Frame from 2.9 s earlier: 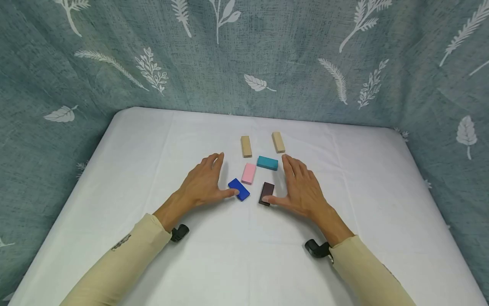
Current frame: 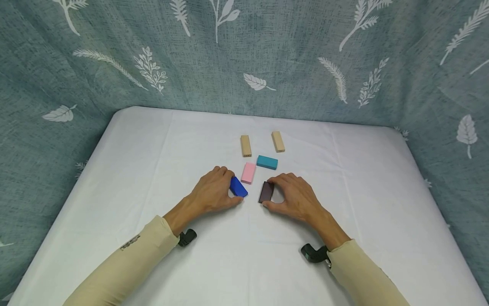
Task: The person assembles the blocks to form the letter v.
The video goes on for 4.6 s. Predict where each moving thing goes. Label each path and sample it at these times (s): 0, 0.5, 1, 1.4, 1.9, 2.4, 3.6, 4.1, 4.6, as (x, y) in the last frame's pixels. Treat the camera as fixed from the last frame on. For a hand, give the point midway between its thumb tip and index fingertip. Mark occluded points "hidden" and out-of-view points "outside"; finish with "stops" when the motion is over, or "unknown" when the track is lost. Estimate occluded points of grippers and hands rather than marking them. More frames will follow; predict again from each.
dark brown block: (266, 192) (266, 192) (266, 192) (267, 193) (265, 199) (264, 208) (259, 212) stops
right hand: (271, 191) (271, 191) (271, 191) (272, 192) (270, 198) (269, 207) (264, 209) stops

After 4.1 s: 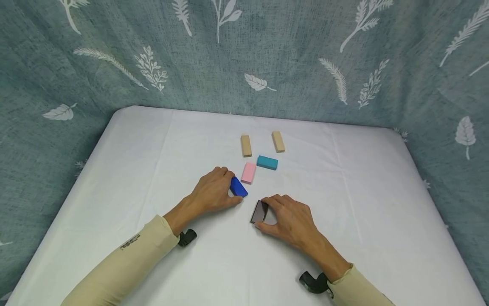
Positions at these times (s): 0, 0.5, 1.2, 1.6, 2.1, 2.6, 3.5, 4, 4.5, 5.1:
blue block: (238, 188) (239, 189) (238, 189) (239, 190) (239, 190) (238, 191) (239, 203) (241, 209) stops
left hand: (243, 187) (243, 188) (243, 189) (243, 189) (243, 188) (242, 189) (243, 202) (246, 207) stops

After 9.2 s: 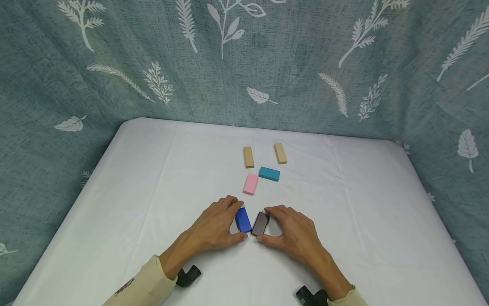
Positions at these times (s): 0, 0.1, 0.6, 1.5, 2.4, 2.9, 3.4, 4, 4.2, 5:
left hand: (250, 216) (250, 217) (255, 231) (263, 249) (263, 249) unknown
right hand: (266, 221) (266, 220) (269, 218) (285, 195) (293, 170) (290, 167) (291, 160) (288, 154) (287, 152) (284, 150)

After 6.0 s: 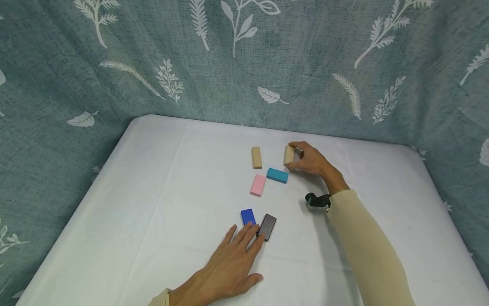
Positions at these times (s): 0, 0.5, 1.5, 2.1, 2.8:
light wooden block: (289, 156) (291, 156) (295, 165) (291, 177) (284, 190)
right hand: (292, 154) (295, 155) (299, 164) (294, 176) (289, 189)

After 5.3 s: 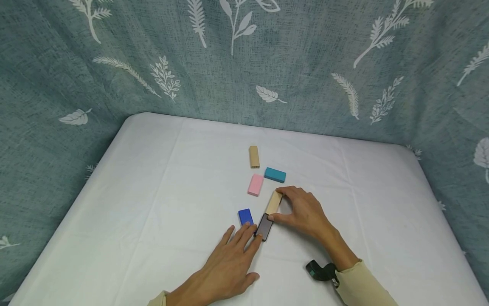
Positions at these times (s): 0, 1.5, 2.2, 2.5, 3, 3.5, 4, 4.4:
right hand: (278, 201) (278, 202) (278, 201) (278, 200) (279, 198) (279, 197) (281, 193) (284, 185)

